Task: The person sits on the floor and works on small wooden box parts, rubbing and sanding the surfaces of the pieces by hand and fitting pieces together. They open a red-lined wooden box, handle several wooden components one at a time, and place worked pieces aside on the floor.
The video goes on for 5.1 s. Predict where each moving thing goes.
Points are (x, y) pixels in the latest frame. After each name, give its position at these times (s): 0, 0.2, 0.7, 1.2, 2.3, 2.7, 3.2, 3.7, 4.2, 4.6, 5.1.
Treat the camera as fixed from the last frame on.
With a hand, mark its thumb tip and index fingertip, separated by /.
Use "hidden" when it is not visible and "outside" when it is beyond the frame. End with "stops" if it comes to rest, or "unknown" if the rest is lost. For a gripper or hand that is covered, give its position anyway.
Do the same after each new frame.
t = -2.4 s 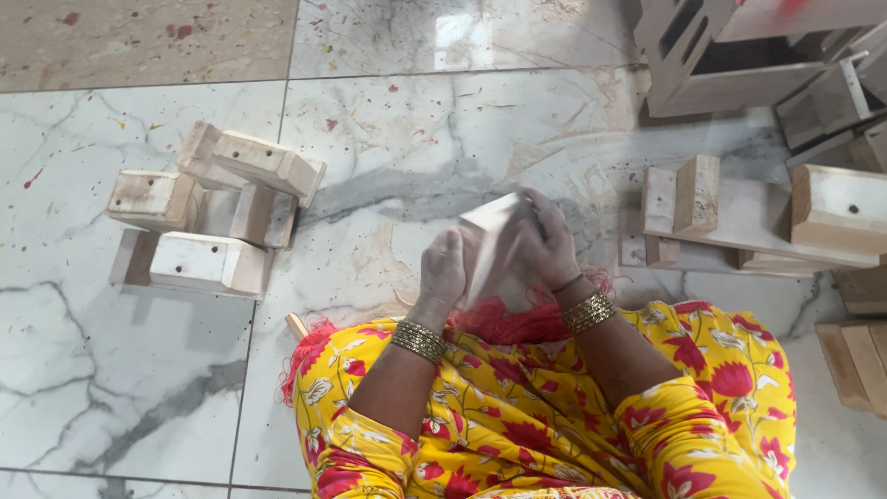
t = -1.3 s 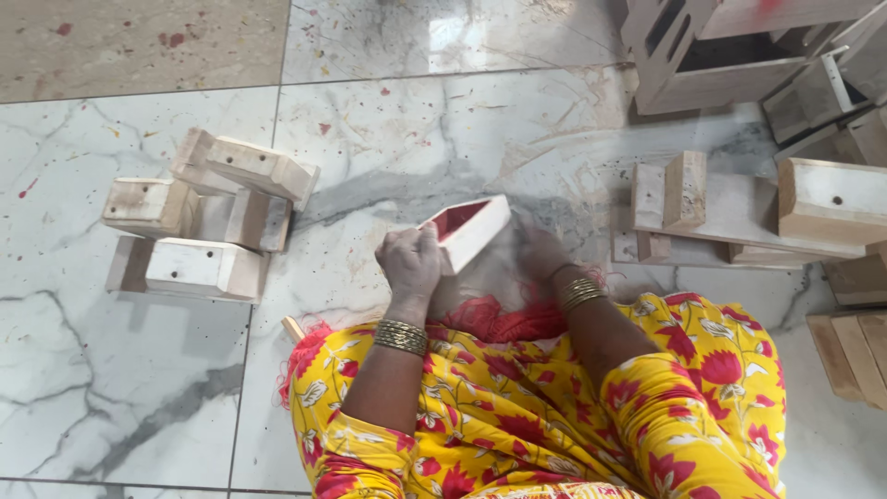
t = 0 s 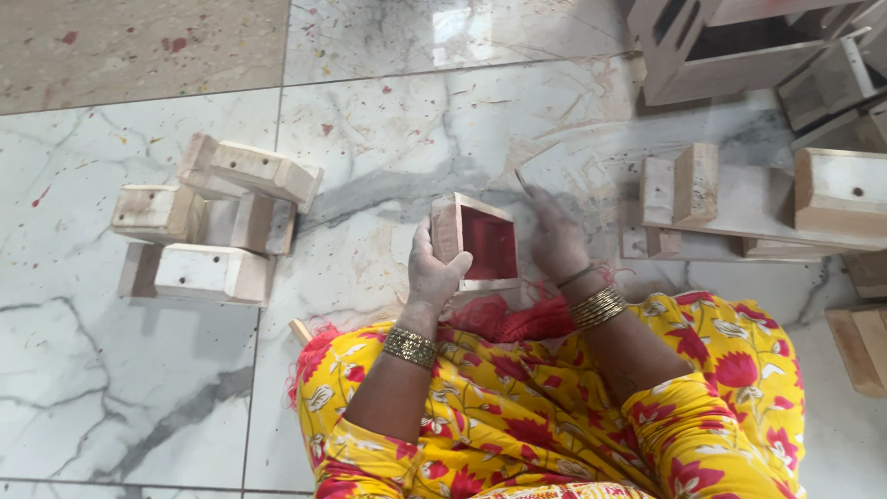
red-lined wooden box: (475, 245) (467, 243) (483, 252) (481, 250) (486, 240) (481, 245) (473, 254) (490, 254) (493, 269) (487, 239) (486, 235)
small gray sandpaper piece: (525, 186) (483, 201) hidden hidden (518, 206) (488, 205) (483, 226) (517, 219) (513, 262) hidden hidden
left hand: (466, 254)/(433, 214) (474, 261)/(440, 218) (474, 281)/(466, 223) (470, 277)/(464, 231) (478, 262)/(463, 222) (487, 263)/(474, 225) (487, 259)/(472, 228) (467, 243)/(430, 210) (477, 243)/(466, 249) (428, 225)/(443, 261) (419, 231)/(438, 247)
right hand: (527, 223)/(517, 196) (503, 244)/(491, 201) (497, 257)/(484, 206) (509, 240)/(491, 202) (520, 215)/(514, 192) (515, 235)/(498, 205) (513, 241)/(487, 215) (520, 236)/(511, 210) (504, 280)/(483, 254) (491, 251)/(480, 218) (465, 278)/(445, 246)

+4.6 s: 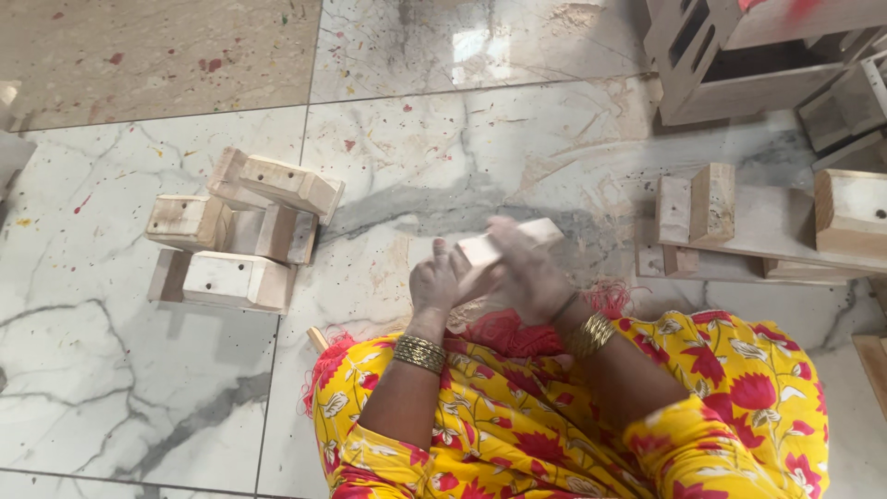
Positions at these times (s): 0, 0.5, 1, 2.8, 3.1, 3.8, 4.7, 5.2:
red-lined wooden box: (502, 254) (500, 249) (488, 264) (219, 353) stops
plain wooden box: hidden hidden hidden hidden hidden outside (522, 262) (534, 243)
small gray sandpaper piece: hidden hidden hidden hidden hidden outside (566, 225) (559, 215)
left hand: (444, 238)/(457, 275) (435, 244)/(453, 260) (441, 231)/(464, 251) (305, 309)/(294, 300) (363, 307)/(359, 287) (553, 300)/(565, 279) (518, 282)/(508, 246) (529, 275)/(505, 225)
right hand: (506, 265)/(495, 233) (479, 292)/(460, 259) (498, 271)/(490, 235) unknown

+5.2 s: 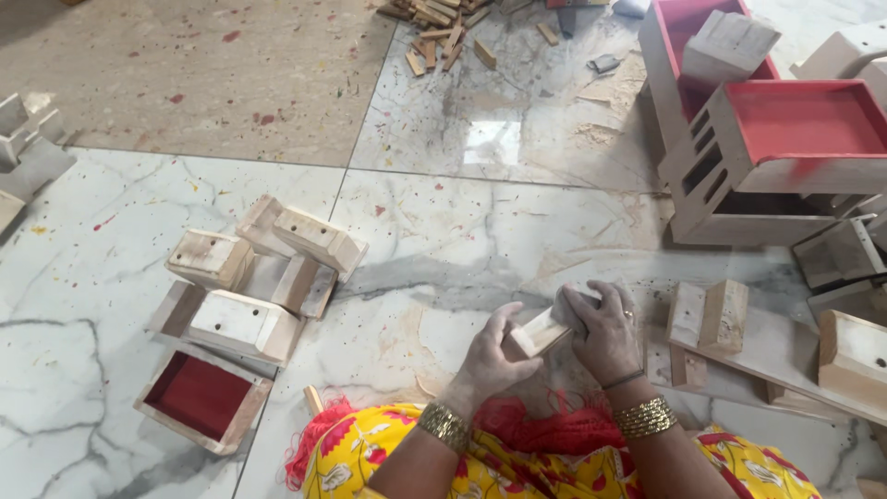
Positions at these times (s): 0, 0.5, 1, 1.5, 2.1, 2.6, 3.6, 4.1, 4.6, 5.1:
plain wooden box: (543, 333) (539, 328) (535, 328) (531, 330) (520, 340) (495, 349) (514, 345) (514, 332) (545, 323) (544, 320)
small gray sandpaper piece: (570, 309) (604, 298) (633, 296) (648, 302) hidden hidden (520, 331) (575, 312) hidden hidden
left hand: (534, 364)/(517, 310) (526, 359)/(518, 335) (523, 362)/(516, 333) (519, 366)/(510, 331) (503, 369)/(501, 330) (499, 369)/(473, 352) (504, 355)/(478, 343) (467, 345)/(471, 332) (507, 351)/(505, 330) (535, 354)/(527, 321)
right hand: (573, 327)/(562, 291) (591, 315)/(594, 287) (611, 306)/(610, 287) (625, 310)/(630, 291) (581, 326)/(576, 304) (540, 365)/(525, 326) (526, 357)/(518, 319) (556, 332)/(566, 291) (524, 361)/(513, 327) (520, 378)/(505, 338)

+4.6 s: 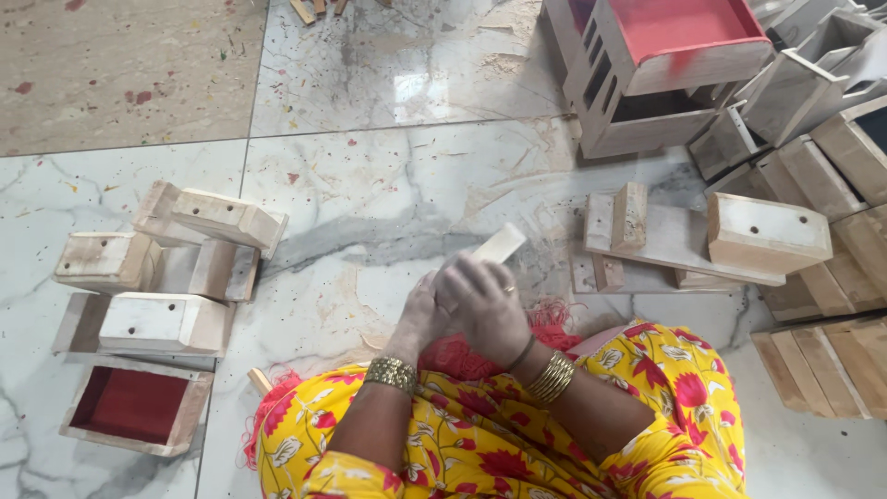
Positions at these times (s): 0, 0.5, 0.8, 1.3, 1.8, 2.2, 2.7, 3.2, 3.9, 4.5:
plain wooden box: (485, 261) (482, 257) (469, 270) (465, 273) (456, 277) (470, 268) (462, 273) (459, 271) (457, 278) (449, 272)
small gray sandpaper piece: hidden hidden hidden (521, 241) (484, 250) (456, 280) hidden hidden hidden (477, 275)
left hand: (453, 294)/(449, 275) (479, 291)/(466, 261) (459, 295)/(439, 275) (463, 298)/(436, 272) (457, 300)/(437, 276) (461, 298)/(441, 275) (460, 313)/(441, 275) (454, 301)/(442, 278) (456, 301)/(432, 291) (434, 276)/(423, 283)
right hand: (466, 299)/(450, 269) (465, 315)/(442, 280) (526, 258)/(530, 228) (516, 256)/(503, 232) (482, 277)/(467, 253) (472, 304)/(449, 282) (504, 275)/(496, 253) (488, 296)/(465, 256) (484, 299)/(461, 264) (494, 284)/(488, 246)

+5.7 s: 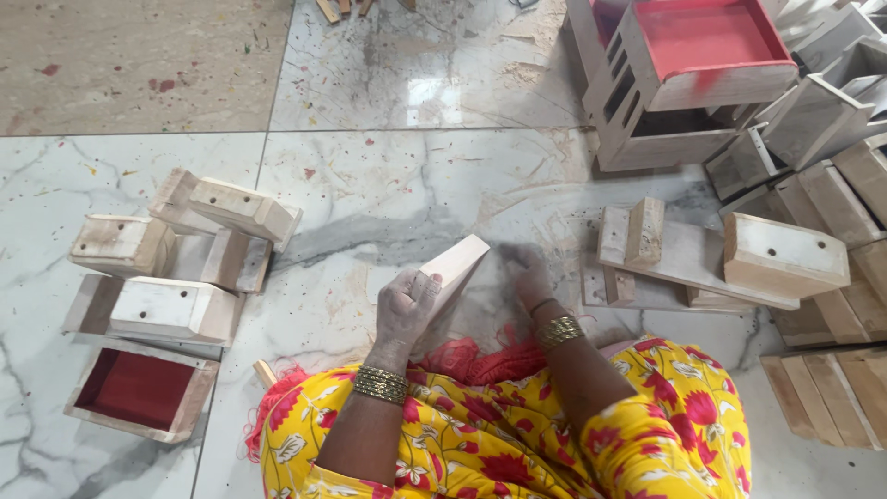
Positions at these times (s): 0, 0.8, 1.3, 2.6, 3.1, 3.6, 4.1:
plain wooden box: (452, 272) (476, 277) (477, 290) (477, 278) (465, 289) (475, 288) (499, 271)
left hand: (440, 277)/(429, 283) (441, 283)/(442, 299) (445, 279)/(449, 303) (434, 289)/(432, 297) (425, 283)/(435, 307) (442, 280)/(445, 303) (457, 298)/(455, 289)
right hand: (500, 257)/(497, 241) (465, 299)/(447, 266) (481, 271)/(469, 245) (446, 308)/(437, 275) (485, 275)/(488, 251) (495, 246)/(488, 228) (570, 220)/(534, 211)

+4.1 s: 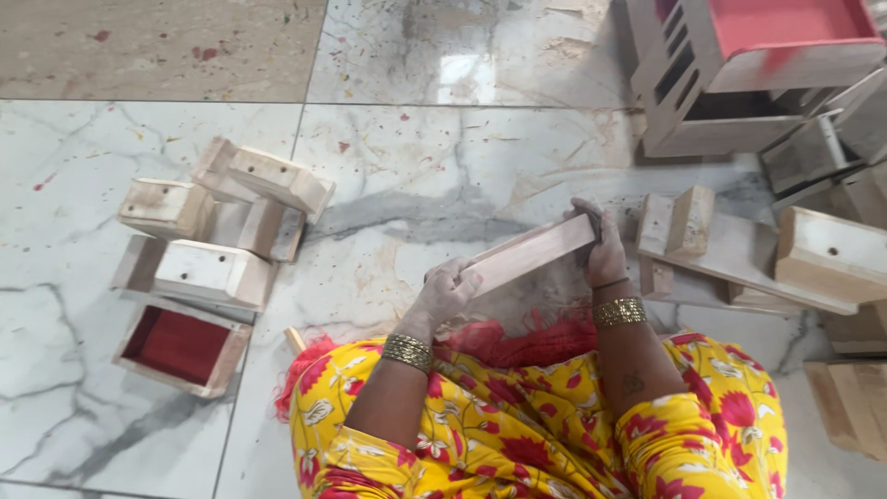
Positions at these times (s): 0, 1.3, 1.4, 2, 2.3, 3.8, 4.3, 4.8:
plain wooden box: (528, 255) (502, 258) (510, 255) (510, 260) (504, 241) (523, 260) (506, 242) (491, 244)
small gray sandpaper piece: (586, 229) (550, 221) (548, 221) (545, 224) hidden (557, 233) (516, 253) (475, 273)
left hand: (483, 279)/(481, 270) (498, 285)/(490, 260) (500, 291)/(490, 263) (504, 292)/(496, 267) (477, 262)/(493, 249) (504, 305)/(499, 275) (500, 289)/(493, 261) (487, 278)/(474, 271)
right hand: (606, 206)/(569, 196) (509, 253)/(513, 220) (526, 232)/(545, 200) (524, 238)/(539, 203) (461, 301)/(462, 258) (545, 268)/(568, 204) (478, 290)/(483, 250) (475, 294)/(477, 256)

